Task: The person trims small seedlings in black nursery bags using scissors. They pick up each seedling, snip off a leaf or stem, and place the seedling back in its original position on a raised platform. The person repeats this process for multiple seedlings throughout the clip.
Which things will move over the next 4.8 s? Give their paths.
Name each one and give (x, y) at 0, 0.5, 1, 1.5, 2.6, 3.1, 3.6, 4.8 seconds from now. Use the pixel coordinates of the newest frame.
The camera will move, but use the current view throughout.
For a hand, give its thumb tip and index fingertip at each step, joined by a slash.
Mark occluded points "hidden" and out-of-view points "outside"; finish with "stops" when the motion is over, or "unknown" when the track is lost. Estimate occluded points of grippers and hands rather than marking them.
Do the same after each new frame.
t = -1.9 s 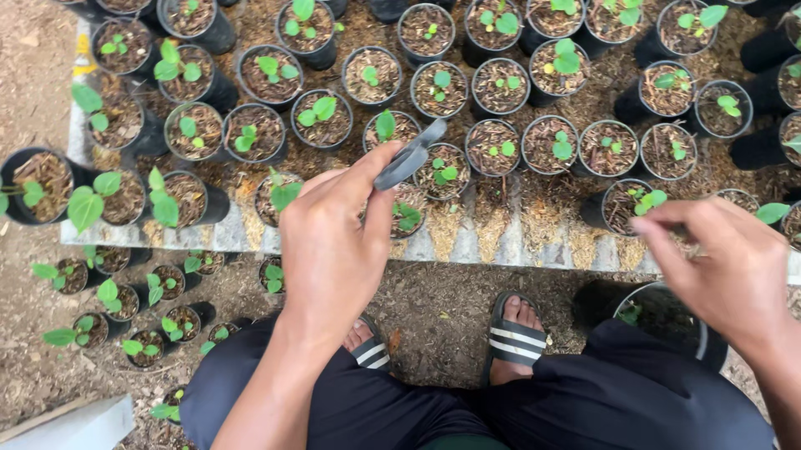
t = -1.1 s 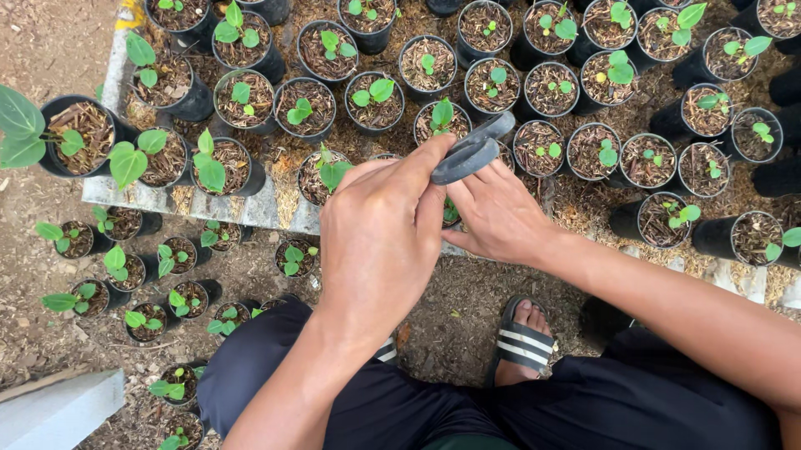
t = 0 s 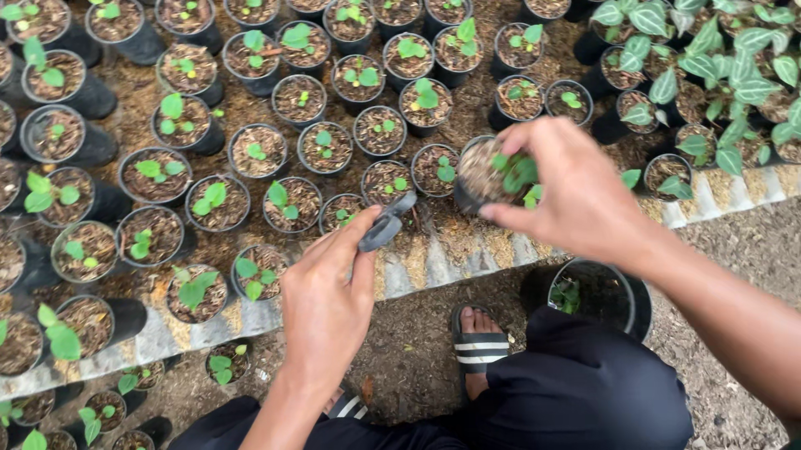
grey-handled scissors: (388, 222) (387, 228) (454, 220) (359, 205) (479, 285) (483, 319) (476, 304) (452, 218)
black pot with green seedling: (491, 175) (650, 113) (660, 121) (612, 137) (599, 137) stops
left hand: (366, 248)/(369, 209) (377, 247)/(376, 211) (439, 240)/(445, 206) (356, 223)/(350, 193) (441, 291)/(446, 277) (445, 324)/(437, 320) (431, 317)/(430, 311) (403, 263)/(398, 225)
right hand: (488, 212)/(516, 148) (628, 147)/(687, 90) (634, 150)/(702, 108) (597, 160)/(649, 126) (488, 275)/(487, 258) (500, 314)/(484, 273) (491, 300)/(486, 262) (477, 244)/(486, 208)

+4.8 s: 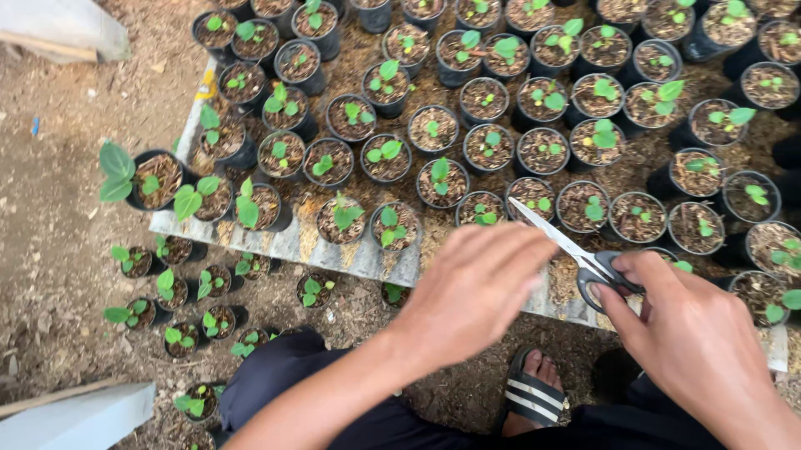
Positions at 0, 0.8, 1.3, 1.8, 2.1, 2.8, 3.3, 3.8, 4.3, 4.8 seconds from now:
grey-handled scissors: (586, 260) (611, 268) (608, 279) (645, 262) (624, 255) (608, 265) (603, 268) (603, 269) (585, 282) (583, 274)
black pot with dark green seedling: (507, 58) (507, 58) (510, 52) (503, 38) (458, 182) (446, 254) stops
left hand: (543, 277)/(552, 243) (497, 92)/(507, 3) (505, 82)/outside (488, 89)/(486, 6) (457, 227)/(463, 119) (437, 283)/(446, 224) (440, 281)/(449, 228) (441, 286)/(451, 206) (417, 200)/(414, 194) (352, 156)/(350, 135)
right hand: (602, 295)/(626, 266) (632, 301)/(654, 275) (634, 315)/(651, 288) (664, 299)/(696, 275) (644, 296)/(675, 270) (628, 303)/(656, 277) (626, 305)/(655, 278) (626, 306)/(655, 278) (606, 313)/(628, 289) (603, 304)/(625, 281)

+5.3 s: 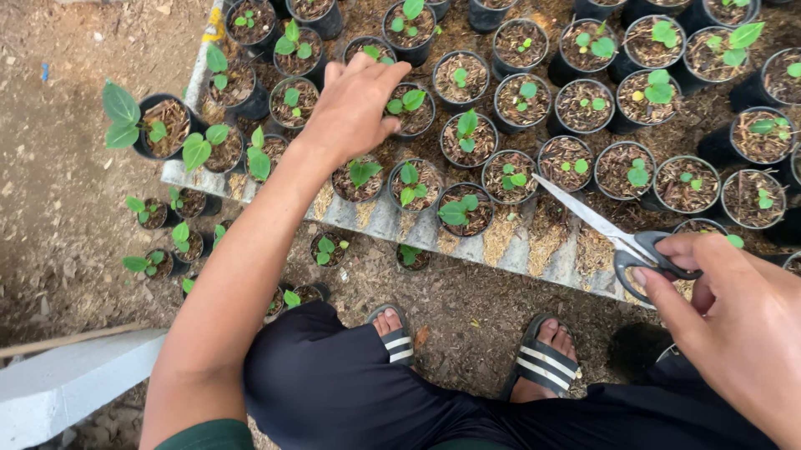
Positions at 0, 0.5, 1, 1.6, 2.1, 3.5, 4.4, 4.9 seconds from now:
grey-handled scissors: (619, 240) (527, 217) (400, 229) (305, 250) (266, 255) (498, 296) (487, 314) (499, 313)
black pot with broad-leaved seedling: (155, 265) (155, 265) (155, 265) (155, 265) (162, 264) (305, 252) (349, 250) (349, 252)
left hand: (396, 117)/(402, 75) (255, 192)/(242, 187) (139, 309)/(138, 311) (189, 270)/(113, 276) (195, 264)/(119, 268) (321, 294)/(288, 188) (359, 295)/(334, 185) (357, 297)/(332, 185)
right hand: (652, 280)/(681, 255) (563, 257)/(580, 225) (426, 249)/(426, 221) (326, 264)/(320, 237) (279, 266)/(279, 244) (515, 325)/(522, 317) (499, 333)/(514, 345) (507, 343)/(515, 338)

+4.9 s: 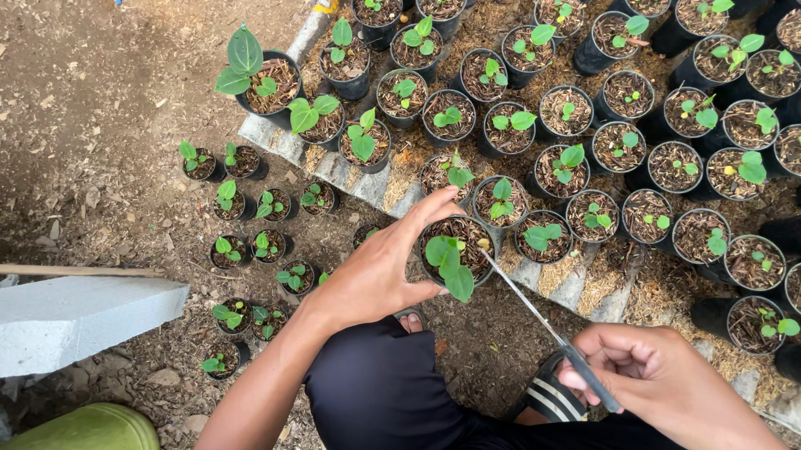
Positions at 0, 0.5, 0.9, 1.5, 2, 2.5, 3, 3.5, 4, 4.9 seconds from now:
grey-handled scissors: (561, 342) (545, 333) (541, 332) (598, 378) (611, 386) (666, 386) (670, 380) (675, 380) (691, 385) (681, 386)
black pot with broad-leaved seedling: (457, 251) (461, 256) (466, 261) (454, 260) (498, 268) (589, 284) (614, 284) (632, 287) stops
left hand: (440, 296)/(452, 182) (443, 300)/(459, 187) (445, 307)/(464, 193) (444, 305)/(453, 200) (470, 311)/(512, 223) (551, 322)/(600, 246) (572, 306)/(629, 256) (594, 310)/(647, 260) (599, 306)/(652, 258) (601, 243)/(672, 197)
right hand: (567, 373)/(573, 370) (565, 369)/(572, 349) (555, 365)/(573, 360) (623, 423)/(635, 418) (634, 427)/(659, 410) (683, 425)/(713, 416) (691, 414)/(712, 403) (689, 415)/(718, 410) (706, 421)/(737, 419) (698, 422)/(730, 420)

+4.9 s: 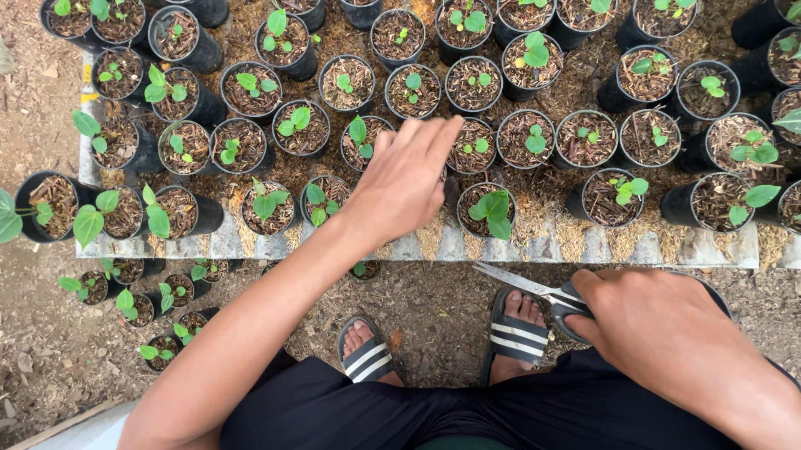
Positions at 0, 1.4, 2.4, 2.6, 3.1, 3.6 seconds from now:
grey-handled scissors: (548, 295) (594, 209) (557, 176) (546, 188) (553, 195) (557, 194)
black pot with tiny pale seedling: (471, 146) (470, 141) outside outside outside hidden
left hand: (435, 190)/(460, 117) (460, 175)/(458, 91) outside outside (260, 15)/outside (266, 20)/outside
right hand: (571, 323)/(599, 307) (613, 244)/(640, 222) (572, 216)/(578, 199) (563, 225)/(575, 201) (572, 236)/(580, 213) (570, 229)/(584, 214)

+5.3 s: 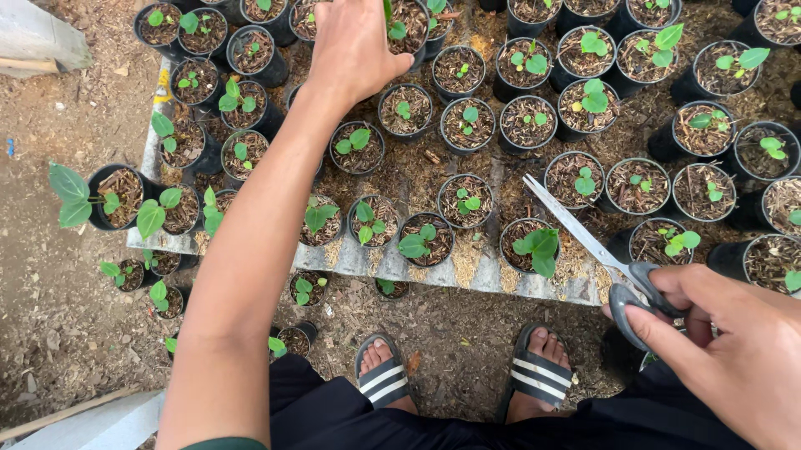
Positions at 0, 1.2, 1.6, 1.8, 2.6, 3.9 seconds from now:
grey-handled scissors: (616, 269) (626, 274) (616, 263) (623, 272) (628, 270) (642, 269)
black pot with broad-leaved seedling: (529, 245) (529, 245) (529, 245) (529, 245) (529, 245) (489, 235)
black pot with pointed-leaf seedling: (400, 27) (403, 58) (401, 62) (401, 62) (401, 62) hidden
black pot with small-leaved seedling: (464, 200) (464, 200) (464, 200) (471, 203) (430, 171) (425, 172)
left hand: (406, 59)/outside (408, 65)/(396, 24) (483, 234)/(479, 135) (475, 234)/(486, 142) (448, 197)/(443, 117) (478, 267)/(516, 164)
right hand: (630, 309)/(647, 284) (643, 314)/(660, 296) (637, 306)/(650, 285) (638, 312)/(652, 292) (643, 312)/(663, 290) (661, 319)/(665, 295)

